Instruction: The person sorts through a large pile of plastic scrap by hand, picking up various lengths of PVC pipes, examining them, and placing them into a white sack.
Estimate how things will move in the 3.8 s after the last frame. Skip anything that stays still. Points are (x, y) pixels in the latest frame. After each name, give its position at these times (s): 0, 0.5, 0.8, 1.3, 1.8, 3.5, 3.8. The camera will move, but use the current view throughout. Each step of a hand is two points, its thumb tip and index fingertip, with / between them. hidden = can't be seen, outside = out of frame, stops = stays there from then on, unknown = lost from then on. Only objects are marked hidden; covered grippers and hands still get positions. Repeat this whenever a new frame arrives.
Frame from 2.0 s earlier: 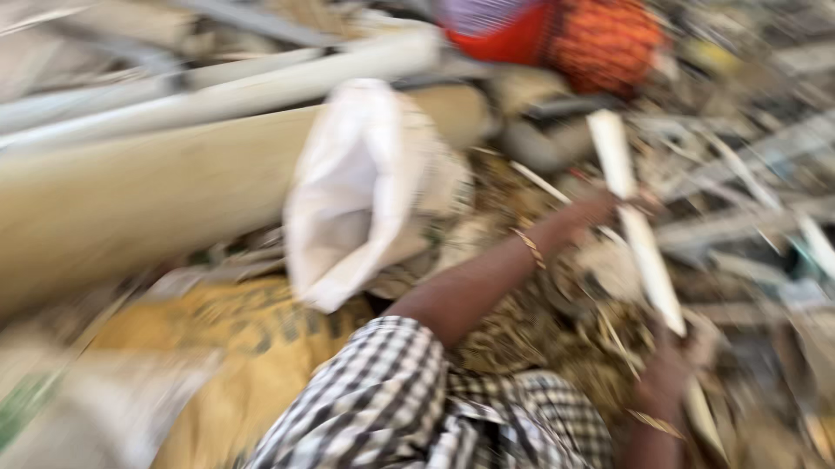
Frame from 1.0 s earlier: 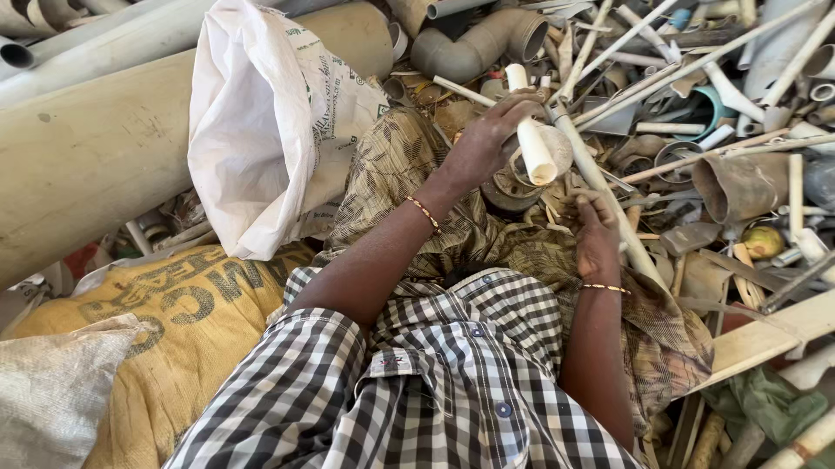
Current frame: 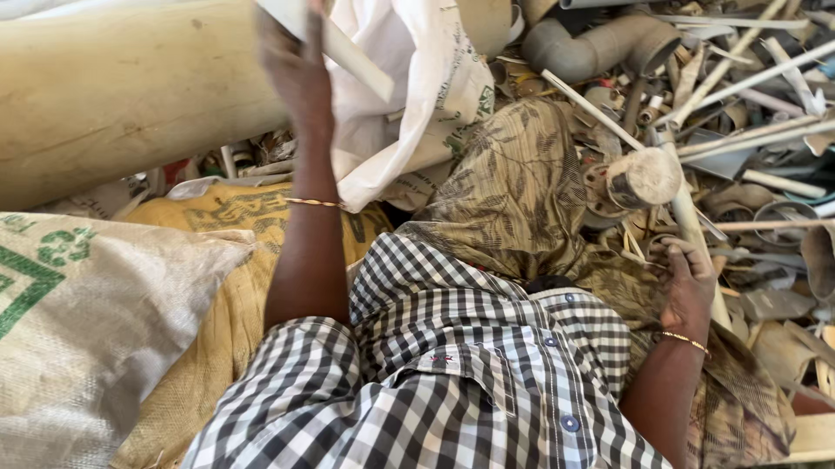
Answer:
white woven sack with green print: (407, 98) (393, 86) (433, 63) (433, 97) (427, 133) (527, 42) (527, 42)
left hand: (317, 20)/(305, 26) (328, 110)/(292, 93) (377, 87)/(368, 84) unknown
right hand: (673, 248)/(665, 243) (648, 157)/(648, 152) (458, 112)/(427, 93) (495, 74)/(496, 75) (501, 106)/(505, 77) unknown

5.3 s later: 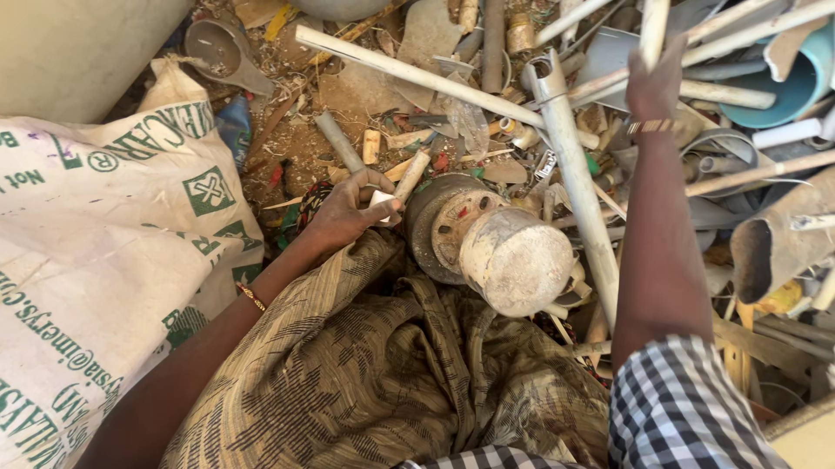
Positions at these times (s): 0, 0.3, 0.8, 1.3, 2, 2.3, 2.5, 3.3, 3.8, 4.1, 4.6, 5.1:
small white plastic stub: (384, 203) (385, 204) (388, 209) (382, 210) (384, 204) (382, 208) (381, 210) (342, 229) (404, 184) (362, 190) (370, 208) (367, 220)
long cream PVC pipe: (655, 23) (637, 89) (585, 197) stops
long thin white PVC pipe: (744, 36) (744, 36) (744, 36) (641, 80) (773, 205) (760, 343) (766, 339) (774, 341) stops
bent split white pipe: (718, 23) (718, 23) (718, 23) (629, 74) outside (764, 289) (764, 276) (783, 275) stops
short cream PVC pipe: (724, 94) (724, 94) (724, 94) (724, 94) (724, 94) (724, 94) (724, 94) (727, 114) (500, 152) (383, 166) (399, 189) (403, 199)
dirty grey pipe fitting: hidden (669, 140) (669, 140) (669, 140) (669, 140) (669, 140) (669, 140) (669, 140) (669, 140) (639, 155) (714, 225) (665, 284)
left hand: (399, 206)/(391, 197) (399, 208)/(396, 194) (402, 212)/(401, 200) (398, 213)/(398, 205) (400, 209)/(399, 198) (397, 212)/(396, 203) (395, 213)/(395, 204) (351, 233)/(356, 219) (422, 179)/(423, 152) (370, 149)/(373, 157) (389, 178)/(381, 198) (392, 193)/(383, 212)
right hand: (637, 50)/(689, 31) (619, 173)/(644, 166) (669, 197)/(685, 165) (688, 75)/(673, 44) (694, 169)/(695, 163) (657, 247)/(665, 213) (637, 220)/(636, 195) (728, 123)/(753, 86) (512, 182)/(494, 153) (664, 120)/(671, 118) (777, 252)/(800, 242) (688, 157)/(675, 153)

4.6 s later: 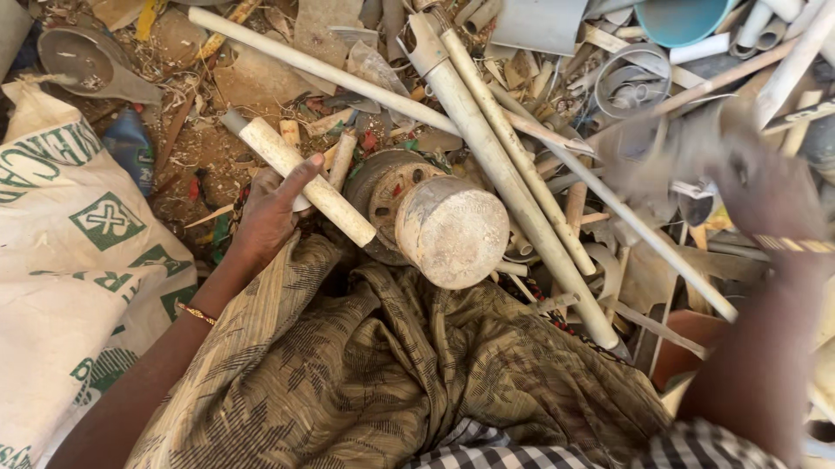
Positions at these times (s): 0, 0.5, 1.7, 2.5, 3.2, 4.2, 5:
small white plastic stub: (301, 201) (303, 213) (273, 239) hidden hidden hidden hidden
short cream PVC pipe: (308, 182) (316, 192) (286, 215) (311, 194) (314, 208) (310, 227) (319, 198)
cream pipe with jagged end: hidden hidden hidden (665, 79) (376, 143) (341, 157) (336, 166)
curved grey pipe section: (538, 22) (538, 22) (538, 22) (538, 22) (538, 22) (538, 22) (539, 42)
dirty grey pipe fitting: (646, 156) (607, 223) (607, 223) hidden hidden hidden hidden
wide grey pipe ring: (634, 81) (634, 81) (634, 81) (634, 81) (634, 81) (599, 77) (603, 75)
left hand: (313, 165)/(313, 187) (322, 181)/(320, 200) (291, 217)/(286, 222) (335, 181)/(339, 182) (352, 211)/(317, 182) (321, 249)/(297, 218) (315, 234)/(304, 216)
right hand: (707, 172)/(727, 158) (620, 89)/(607, 87) (565, 98)/(567, 67) (773, 93)/(793, 85) (635, 161)/(623, 157) (610, 36)/(623, 44) (571, 26)/(586, 29)

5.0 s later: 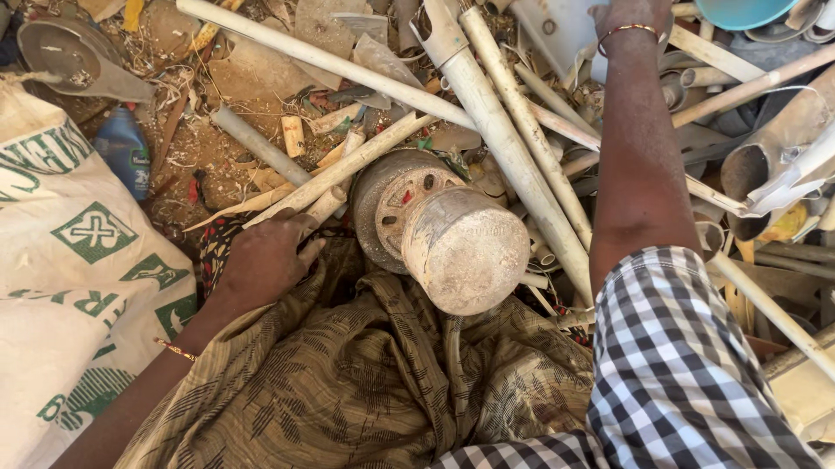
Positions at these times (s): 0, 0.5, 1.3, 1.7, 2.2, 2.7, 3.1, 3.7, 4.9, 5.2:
short cream PVC pipe: (322, 208) (321, 207) (321, 211) (317, 207) (317, 201) (327, 246) stops
cream pipe with jagged end: (342, 169) (342, 169) (338, 171) (333, 168) (337, 160) (338, 184) (349, 221) (364, 273) stops
curved grey pipe section: (561, 29) (641, 139) (554, 291) stops
short bright white tube: hidden hidden hidden hidden (645, 130) (661, 174) (604, 370) (570, 366) outside hidden
broken off-white plastic fragment: hidden (523, 33) (523, 33) (524, 22) (574, 80) (625, 106) outside (469, 436) outside hidden
left hand: (321, 244)/(309, 225) (325, 239)/(317, 220) (321, 242)/(312, 224) (317, 240)/(309, 227) (320, 232)/(311, 217) (312, 183)/(318, 171) (543, 368)/(538, 271) (474, 312)/(488, 276) outside unknown
right hand: (595, 7)/(612, 9) (727, 147)/(739, 161) (539, 42)/(543, 36) (525, 49)/(541, 45) (615, 79)/(606, 81) (642, 115)/(630, 108) (604, 297)/(586, 297) (598, 357)/(586, 315) (731, 350)/(686, 327) (703, 408)/(681, 391)

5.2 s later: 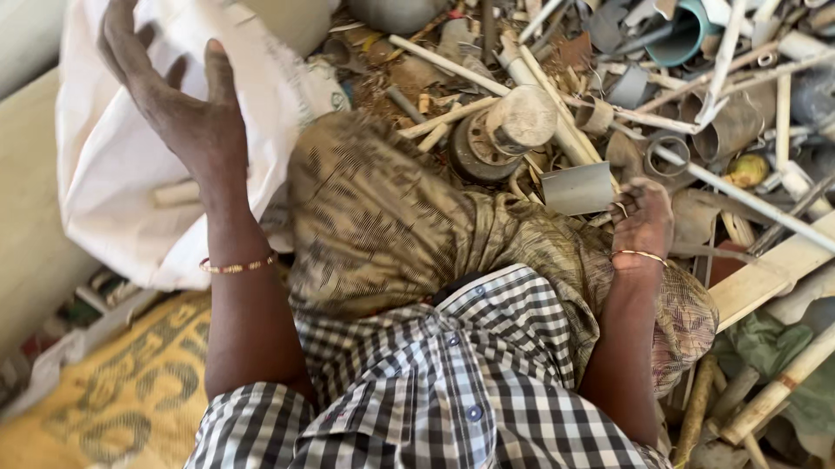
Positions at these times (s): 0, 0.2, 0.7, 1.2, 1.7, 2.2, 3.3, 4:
short cream PVC pipe: (432, 137) (432, 137) (432, 137) (473, 127) (524, 116) (525, 130) (526, 85) (530, 85)
left hand: (231, 55)/(149, 12) (405, 29)/(389, 6) (496, 26)/outside (485, 13)/outside (507, 118)/(502, 130) (520, 126)/(518, 125) (526, 102)/(520, 96) (533, 109)/(522, 104)
right hand: (650, 183)/(639, 186) (574, 180)/(560, 186) (429, 153)/(430, 153) (447, 120)/(450, 120) (544, 137)/(550, 109) (561, 127)/(553, 114) (466, 269)/(457, 269) (484, 233)/(470, 216)

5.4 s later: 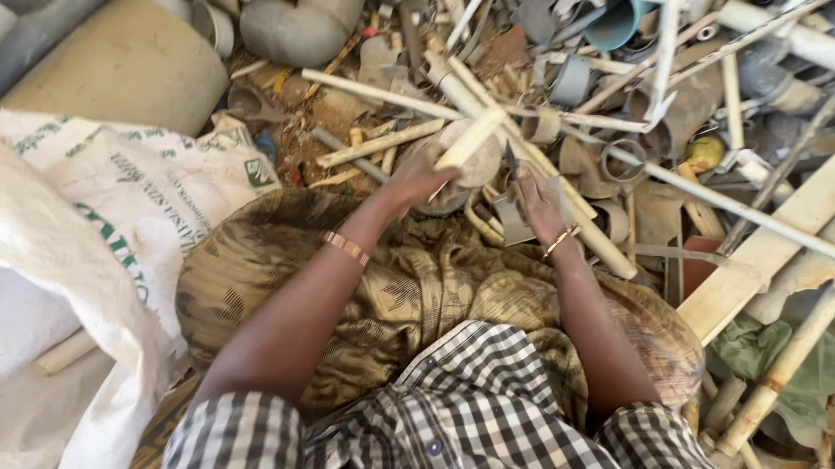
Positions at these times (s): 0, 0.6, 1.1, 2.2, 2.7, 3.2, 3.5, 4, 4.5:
short cream PVC pipe: (467, 143) (453, 160) (458, 163) (455, 163) (467, 158) (462, 159) stops
small knife: (511, 159) (501, 159) (486, 169) (499, 143) (485, 162) (469, 182) (460, 160) (460, 159) (484, 168)
left hand: (458, 179)/(452, 159) (452, 180)/(426, 157) (447, 188)/(428, 169) (441, 188)/(429, 156) (455, 178)/(435, 155) (454, 190)/(440, 164) (453, 189)/(441, 167) (453, 188)/(438, 168) (452, 175)/(444, 173)
right hand: (523, 174)/(522, 167) (495, 179)/(505, 162) (477, 179)/(479, 167) (500, 168)/(508, 160) (489, 188)/(493, 169) (473, 190)/(477, 173) (472, 187)/(481, 161) (470, 186)/(480, 169) (491, 177)/(500, 178)

